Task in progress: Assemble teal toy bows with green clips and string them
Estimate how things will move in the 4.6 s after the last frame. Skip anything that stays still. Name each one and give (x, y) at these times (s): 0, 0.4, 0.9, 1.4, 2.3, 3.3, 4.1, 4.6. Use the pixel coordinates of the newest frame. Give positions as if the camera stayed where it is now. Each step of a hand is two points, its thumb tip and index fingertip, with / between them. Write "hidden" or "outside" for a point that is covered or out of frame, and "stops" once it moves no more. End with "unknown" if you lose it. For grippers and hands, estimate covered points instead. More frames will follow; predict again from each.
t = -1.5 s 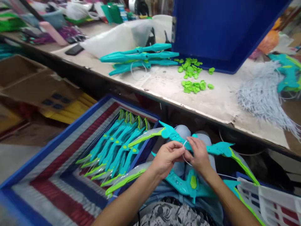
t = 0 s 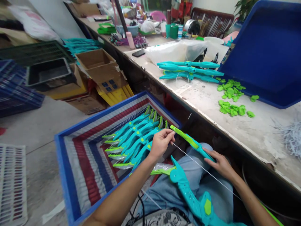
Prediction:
teal toy bow with green tips: (214, 163) (214, 166) (197, 164) (188, 166) (210, 179) (214, 183) (215, 179) (221, 188)
white bow string: (212, 175) (211, 178) (199, 176) (192, 166) (222, 190) (224, 193) (228, 209) (208, 198)
left hand: (176, 132)/(174, 135) (177, 133)/(174, 132) (173, 138)/(171, 135) (175, 140)/(178, 142) (171, 132)/(171, 133) (171, 135)/(172, 134) (171, 140)/(172, 140) (135, 140)/(137, 138)
right hand: (205, 158)/(201, 148) (206, 164)/(202, 154) (172, 135)/(173, 137) (196, 104)/(197, 107) (172, 133)/(170, 132) (172, 131)/(169, 131) (174, 139)/(171, 141) (199, 150)/(197, 147)

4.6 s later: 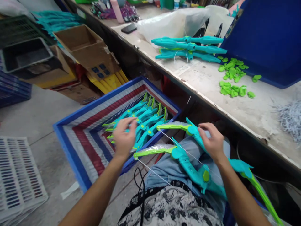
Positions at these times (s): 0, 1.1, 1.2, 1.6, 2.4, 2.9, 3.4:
teal toy bow with green tips: (220, 156) (205, 148) (207, 149) (211, 146) (158, 137) (125, 108) (128, 111)
teal toy bow with green tips: (205, 176) (208, 174) (208, 169) (204, 153) (149, 143) (119, 114) (127, 116)
white bow string: (207, 168) (224, 144) (225, 144) (225, 134) (170, 118) (110, 109) (122, 106)
left hand: (134, 121)/(137, 120) (192, 168)/(202, 159) (196, 162)/(203, 154) (195, 146)/(206, 133) (142, 139)/(152, 129) (115, 118)/(114, 115) (127, 118)/(125, 117)
right hand: (199, 129)/(196, 127) (209, 134)/(210, 136) (214, 132)/(213, 133) (247, 144)/(243, 141) (225, 133)/(222, 126) (165, 102)/(168, 96) (170, 104)/(169, 98)

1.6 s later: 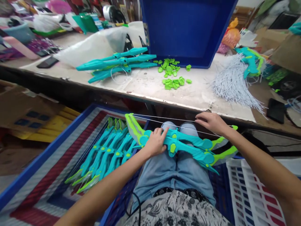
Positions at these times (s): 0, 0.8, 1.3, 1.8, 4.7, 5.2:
teal toy bow with green tips: (175, 137) (127, 156) (85, 146) (93, 147) hidden hidden
teal toy bow with green tips: (173, 146) (104, 169) (72, 155) (89, 151) hidden hidden
white bow string: (181, 121) (133, 132) (62, 158) (82, 145) hidden hidden
left hand: (165, 144)/(169, 128) (108, 170)/(118, 153) (74, 165)/(72, 162) (94, 156)/(92, 155) unknown
right hand: (196, 120)/(194, 119) (164, 122)/(159, 118) (130, 118)/(130, 110) (136, 116)/(133, 111) unknown

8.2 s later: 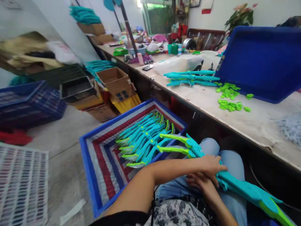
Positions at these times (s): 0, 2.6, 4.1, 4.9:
teal toy bow with green tips: (223, 175) hidden (214, 175) (219, 177)
teal toy bow with green tips: (220, 181) (208, 193) stops

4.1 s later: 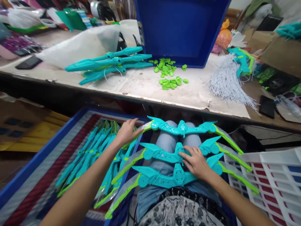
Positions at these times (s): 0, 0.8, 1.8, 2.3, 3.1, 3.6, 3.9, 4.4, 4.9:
small green clip: hidden (173, 86) (188, 117) (185, 129) (183, 127) (184, 126) hidden hidden hidden
small green clip: hidden hidden hidden hidden hidden (178, 82) (185, 96) (188, 112) (187, 134)
left hand: (148, 128)/(144, 123) (186, 137)/(185, 122) (187, 122)/(186, 125) (188, 123)/(186, 125) (183, 125)/(183, 122) (178, 134)/(185, 122) (183, 129)/(184, 126) (188, 128)/(185, 130) (188, 131)/(185, 131)
right hand: (183, 158)/(179, 152) (172, 87)/(172, 86) (188, 118)/(186, 116) (184, 129)/(183, 128) (182, 127)/(181, 120) (175, 84)/(174, 84) (185, 97)/(184, 95) (189, 115)/(187, 113) (188, 136)/(185, 135)

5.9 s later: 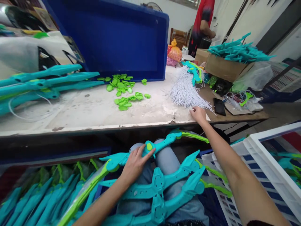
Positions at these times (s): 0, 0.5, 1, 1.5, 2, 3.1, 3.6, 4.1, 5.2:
teal toy bow with green tips: (149, 149) (149, 149) (147, 149) (147, 149) (147, 150) (158, 152) (158, 152) (159, 153) (124, 199)
small green clip: (149, 146) (149, 147) (147, 148) (146, 148) (147, 148) hidden hidden hidden (121, 193)
white bow string: (192, 107) (208, 140) (207, 132) (205, 133) (160, 144) (124, 184) (120, 184) (123, 185) outside
left hand: (143, 155)/(154, 148) (169, 157)/(173, 154) (198, 146)/(200, 147) (204, 148)/(204, 150) (124, 138)/(122, 143) (36, 194)/(48, 191) (38, 179)/(51, 176) (43, 183)/(56, 180) outside
right hand: (192, 110)/(191, 109) (213, 158)/(213, 158) (207, 143)/(206, 144) (204, 146)/(204, 145) (204, 148)/(208, 138) (139, 159)/(130, 154) (138, 161)/(130, 155) (141, 161)/(131, 155) outside

